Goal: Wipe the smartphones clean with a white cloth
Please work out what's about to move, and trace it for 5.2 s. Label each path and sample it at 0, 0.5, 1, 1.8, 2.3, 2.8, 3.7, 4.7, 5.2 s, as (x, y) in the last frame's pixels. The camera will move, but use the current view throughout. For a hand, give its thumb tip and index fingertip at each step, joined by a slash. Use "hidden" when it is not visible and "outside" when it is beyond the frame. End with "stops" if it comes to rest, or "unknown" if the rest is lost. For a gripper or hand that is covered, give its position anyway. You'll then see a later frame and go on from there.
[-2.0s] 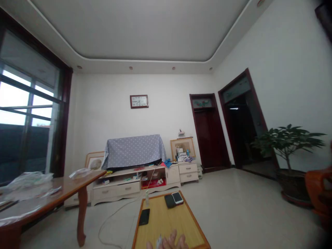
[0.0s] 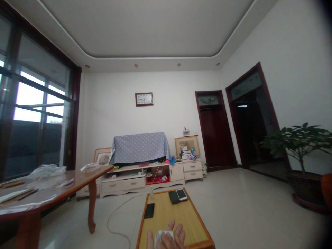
white smartphone: (165, 240) (164, 247) outside outside outside outside (158, 245) (158, 221) (158, 209)
small white cloth: hidden hidden (156, 244) outside outside outside (159, 248) (159, 222) (166, 220)
left hand: (151, 229)/(172, 217) (150, 228)/(171, 222) (151, 228)/(171, 216) (146, 228)/(165, 217) (149, 230)/(168, 220) (144, 228)/(162, 216) (146, 223)/(162, 214) (150, 209)/(159, 204) (150, 201)/(158, 198)

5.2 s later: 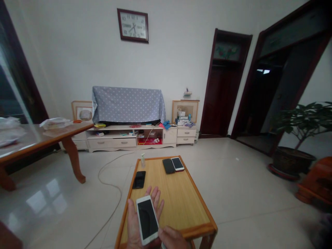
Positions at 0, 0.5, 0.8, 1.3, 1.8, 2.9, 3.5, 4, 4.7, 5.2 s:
white smartphone: (148, 219) (153, 197) (161, 180) (170, 167) stops
black smartphone: (139, 180) (139, 180) (139, 180) (139, 180) (139, 180) (154, 190) (148, 201) (152, 228) outside outside
small white cloth: (163, 246) (163, 206) (169, 186) (173, 171) (173, 169) (162, 188) (161, 201) (176, 244) hidden hidden
left hand: (133, 200)/(149, 188) (142, 178)/(153, 173) (147, 172)/(152, 172) (147, 177)/(142, 176) (147, 179)/(143, 177) (152, 179)/(150, 179) (139, 178)/(152, 172) (139, 209)/(161, 196) outside unknown
right hand: (158, 228)/(165, 242) (160, 195)/(161, 204) (166, 178)/(167, 183) (172, 167)/(173, 169) (173, 165)/(173, 168) (159, 183)/(160, 185) (156, 191)/(156, 196) (173, 236)/(168, 235) unknown

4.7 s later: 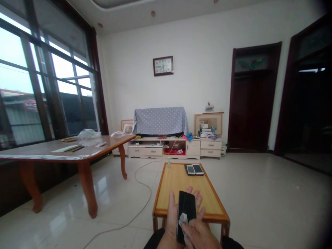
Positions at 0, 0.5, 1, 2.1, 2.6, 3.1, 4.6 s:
black smartphone: (186, 216) (187, 223) (189, 227) (185, 238) (183, 240) (181, 236) (174, 224)
small white cloth: (183, 221) (185, 229) (187, 240) (182, 208) (179, 208) (178, 209) (180, 244)
left hand: (174, 191)/(193, 187) (174, 197)/(197, 195) (175, 200)/(198, 199) (170, 201)/(195, 197) (168, 202)/(193, 199) (164, 201)/(190, 198) (160, 197)/(184, 191)

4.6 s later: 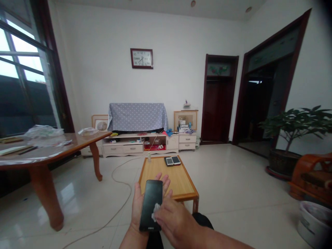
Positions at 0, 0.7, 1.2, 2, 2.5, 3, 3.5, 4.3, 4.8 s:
black smartphone: (152, 204) (153, 204) (154, 206) (161, 213) (159, 208) (153, 204) (153, 205) (157, 205) (157, 206)
small white cloth: (156, 212) (160, 195) (157, 198) (159, 191) (155, 207) (153, 220) (155, 224) stops
left hand: (139, 182)/(161, 174) (140, 183)/(161, 175) (140, 184)/(163, 177) (148, 188)/(168, 181) (149, 186)/(167, 180) (141, 186)/(157, 178) (139, 188)/(157, 178) (143, 186)/(160, 180) (143, 187)/(160, 180)
right hand: (162, 216)/(155, 217) (164, 209)/(159, 210) (160, 211)/(155, 212) (161, 204)/(158, 204) (157, 213)/(154, 213) (159, 228)/(154, 228) (162, 231)/(157, 237) (159, 233)/(154, 237) (160, 234)/(154, 238)

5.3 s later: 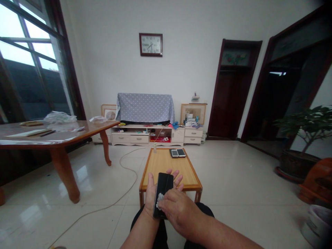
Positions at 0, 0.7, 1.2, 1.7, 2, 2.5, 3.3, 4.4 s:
black smartphone: (163, 195) (166, 198) (166, 199) (164, 197) (163, 196) (165, 195) (171, 196) (163, 193)
small white cloth: (160, 201) (159, 190) (164, 174) (171, 172) (171, 183) (169, 197) hidden (178, 212)
left hand: (153, 173)/(170, 170) (154, 174)/(173, 171) (158, 173)/(175, 174) (155, 172)/(171, 170) (151, 172)/(172, 167) (158, 172)/(173, 167) (162, 172)/(180, 169) (159, 172)/(170, 164)
right hand: (164, 211)/(161, 216) (164, 198)/(160, 200) (166, 182)/(163, 183) (172, 179)/(169, 180) (174, 188)/(170, 189) (173, 204)/(169, 204) (169, 209)/(169, 210) (177, 194)/(177, 199)

